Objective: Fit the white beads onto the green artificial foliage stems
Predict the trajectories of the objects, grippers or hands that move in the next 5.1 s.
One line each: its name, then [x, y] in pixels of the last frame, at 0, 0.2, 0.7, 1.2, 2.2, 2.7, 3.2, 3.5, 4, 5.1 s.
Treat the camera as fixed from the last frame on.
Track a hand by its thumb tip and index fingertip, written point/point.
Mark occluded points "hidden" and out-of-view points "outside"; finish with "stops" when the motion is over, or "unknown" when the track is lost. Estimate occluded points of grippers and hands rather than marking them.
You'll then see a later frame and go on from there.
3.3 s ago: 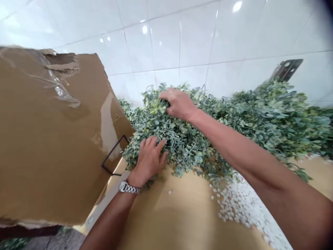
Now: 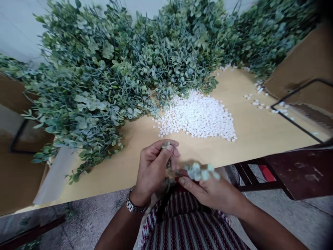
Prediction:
green artificial foliage sprig: [190, 169] [195, 172] [195, 166] [185, 156] [188, 162] [188, 164] [189, 165] [189, 164] [190, 162] [189, 165]
left hand: [176, 147]/[180, 148] [188, 158]/[191, 167] [192, 167]/[198, 169] [182, 152]/[182, 154] [191, 159]/[194, 164] [190, 161]/[196, 167] [190, 163]/[195, 169] [189, 161]/[195, 167] [193, 161]/[197, 165] [188, 162]/[193, 168]
right hand: [184, 177]/[185, 187] [205, 162]/[198, 157] [200, 163]/[200, 169] [195, 135]/[196, 138] [193, 158]/[195, 161] [196, 161]/[196, 162] [195, 161]/[195, 163] [194, 161]/[195, 162] [196, 158]/[197, 160] [195, 161]/[195, 163]

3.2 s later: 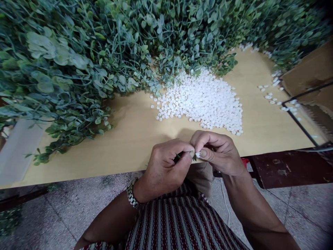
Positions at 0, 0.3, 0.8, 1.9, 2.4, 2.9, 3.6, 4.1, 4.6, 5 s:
green artificial foliage sprig: [190, 156] [190, 155] [192, 153] [190, 156] [191, 155] [189, 152] [180, 154] [176, 142] [180, 147] [180, 149]
small white bead: [198, 154] [197, 153] [198, 151] [196, 153] [196, 153] [186, 143] [181, 153] [170, 141] [177, 146] [178, 145]
left hand: [192, 154]/[197, 162] [191, 153]/[198, 160] [196, 153]/[201, 158] [190, 154]/[195, 160] [192, 153]/[196, 157] [188, 145]/[191, 146] [195, 154]/[193, 162] [185, 140]/[186, 142] [195, 148]/[196, 151] [191, 150]/[196, 149]
right hand: [198, 153]/[198, 155] [196, 153]/[197, 154] [199, 150]/[200, 152] [197, 153]/[197, 156] [197, 153]/[196, 155] [202, 147]/[200, 134] [192, 145]/[193, 145] [195, 117]/[193, 124] [196, 142]/[194, 145] [198, 147]/[195, 147]

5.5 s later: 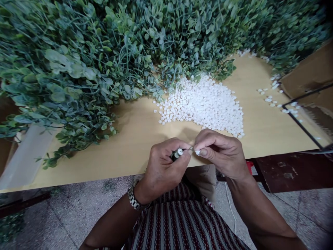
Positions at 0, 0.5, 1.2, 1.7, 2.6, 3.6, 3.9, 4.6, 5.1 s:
green artificial foliage sprig: [180, 153] [182, 158] [186, 159] [156, 144] [178, 145] [157, 155] [158, 157] [168, 159] [168, 158]
small white bead: [180, 151] [184, 156] [188, 157] [141, 115] [160, 129] [146, 134] [147, 138] hidden hidden
small white bead: [198, 152] [196, 155] [195, 156] [157, 107] hidden hidden hidden hidden hidden
left hand: [190, 152]/[194, 156] [190, 155]/[193, 161] [189, 156]/[193, 163] [165, 114]/[163, 116] [173, 142]/[172, 133] [161, 135]/[155, 137] [163, 138]/[161, 137] [177, 149]/[180, 152] [175, 154]/[181, 156]
right hand: [197, 152]/[196, 153] [196, 155]/[194, 156] [196, 155]/[197, 157] [202, 153]/[199, 140] [190, 140]/[195, 153] [174, 118]/[176, 123] [177, 123]/[177, 127] [183, 147]/[185, 147] [183, 150]/[184, 151]

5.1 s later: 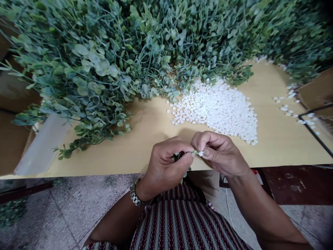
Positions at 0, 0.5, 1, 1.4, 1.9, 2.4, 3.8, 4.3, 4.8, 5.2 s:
green artificial foliage sprig: [185, 158] [184, 159] [186, 158] [189, 160] [190, 162] [190, 163] hidden hidden hidden hidden
left hand: [192, 155]/[200, 158] [191, 153]/[197, 159] [192, 150]/[197, 156] [197, 150]/[201, 156] stops
right hand: [201, 152]/[201, 152] [198, 151]/[199, 151] [197, 149]/[198, 149] [200, 148]/[201, 148] [201, 150]/[202, 151] [200, 151]/[201, 151] [203, 118]/[210, 97] [217, 118]/[211, 111] [188, 132]/[184, 128] [113, 110]/[115, 113]

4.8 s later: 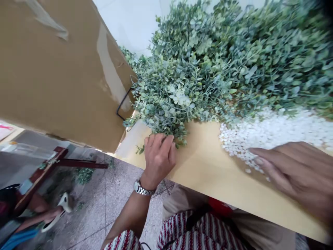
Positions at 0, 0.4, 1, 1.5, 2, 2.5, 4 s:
green artificial foliage sprig: hidden [177, 121] [193, 105] [226, 76] [214, 150] [205, 163] [255, 213]
left hand: [172, 142]/[173, 138] [166, 124]/[173, 114] [185, 141]/[199, 135] [174, 131]/[177, 126] [193, 152]/[200, 148] [191, 163]/[191, 159] [246, 187]/[236, 185]
right hand: [254, 162]/[249, 155] [179, 125]/[179, 127] [212, 112]/[211, 118] [271, 37]/[263, 50] [226, 175]/[221, 173] [220, 192]/[206, 179] [285, 178]/[267, 165]

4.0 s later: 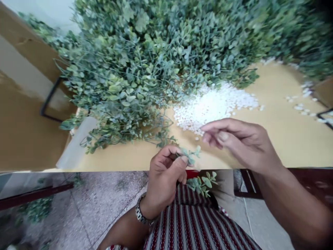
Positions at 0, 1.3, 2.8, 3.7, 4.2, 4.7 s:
green artificial foliage sprig: [195, 172] [228, 168] [194, 166] [208, 166] stops
left hand: [188, 155]/[183, 156] [220, 164]/[225, 156] [194, 154]/[194, 156] [210, 162]/[215, 166] stops
right hand: [210, 138]/[198, 132] [242, 158]/[241, 155] [202, 139]/[202, 142] [217, 159]/[217, 161] [216, 160]/[216, 163] [213, 160]/[214, 160]

